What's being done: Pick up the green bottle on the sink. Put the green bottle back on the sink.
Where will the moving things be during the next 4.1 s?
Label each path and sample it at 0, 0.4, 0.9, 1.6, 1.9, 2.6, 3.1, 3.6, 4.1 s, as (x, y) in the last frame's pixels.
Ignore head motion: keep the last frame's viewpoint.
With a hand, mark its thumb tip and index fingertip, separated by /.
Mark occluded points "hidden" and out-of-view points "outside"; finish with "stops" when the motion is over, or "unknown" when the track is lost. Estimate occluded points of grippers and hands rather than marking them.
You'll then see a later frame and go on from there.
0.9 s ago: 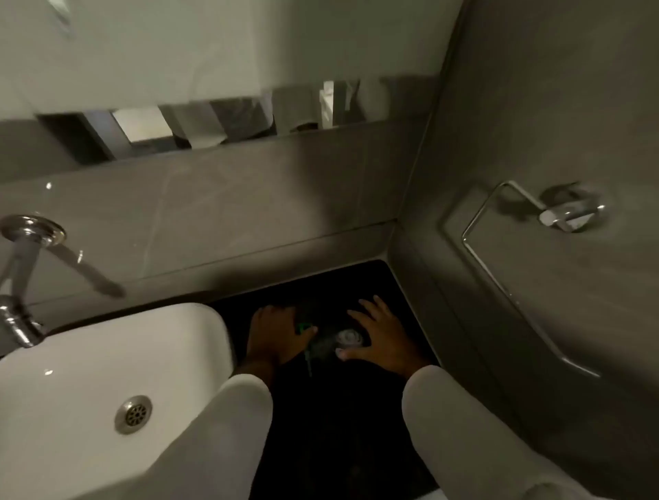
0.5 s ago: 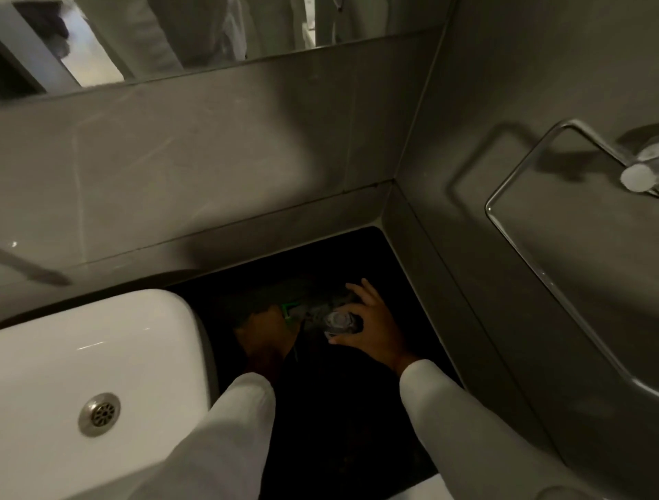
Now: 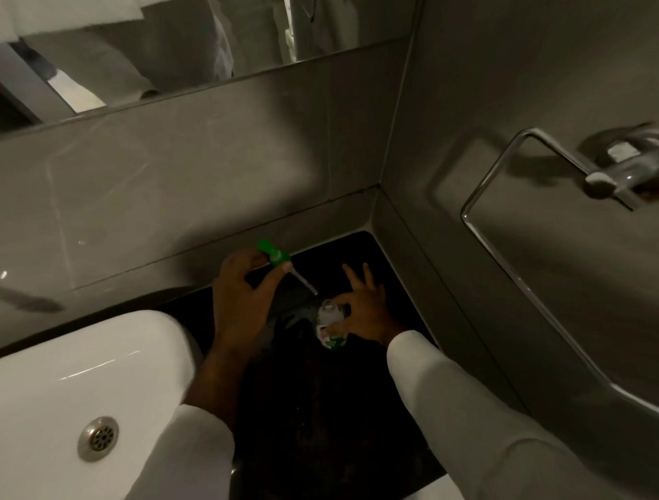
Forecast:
green pump cap with tube: (279, 258) (305, 260) (326, 293) (335, 296) (336, 297) (334, 303) (333, 309) (334, 311) (337, 334)
small clear soap bottle with green label: (331, 325) (331, 324) (333, 327) (335, 327) (335, 327) (335, 328) (334, 329) (334, 329) (337, 338)
left hand: (289, 268)/(279, 256) (311, 272)/(301, 256) (329, 308)/(321, 295) (336, 316)/(326, 277) (336, 312)/(324, 276) (326, 316)/(330, 284) (343, 289)/(332, 289) (342, 298)/(336, 299) (344, 322)/(339, 320)
right hand: (324, 331)/(330, 311) (325, 331)/(330, 311) (318, 337)/(326, 316) (330, 330)/(335, 312) (325, 333)/(334, 299) (329, 335)/(334, 313) (328, 336)/(329, 312) (328, 338)/(331, 314) (328, 352)/(335, 326)

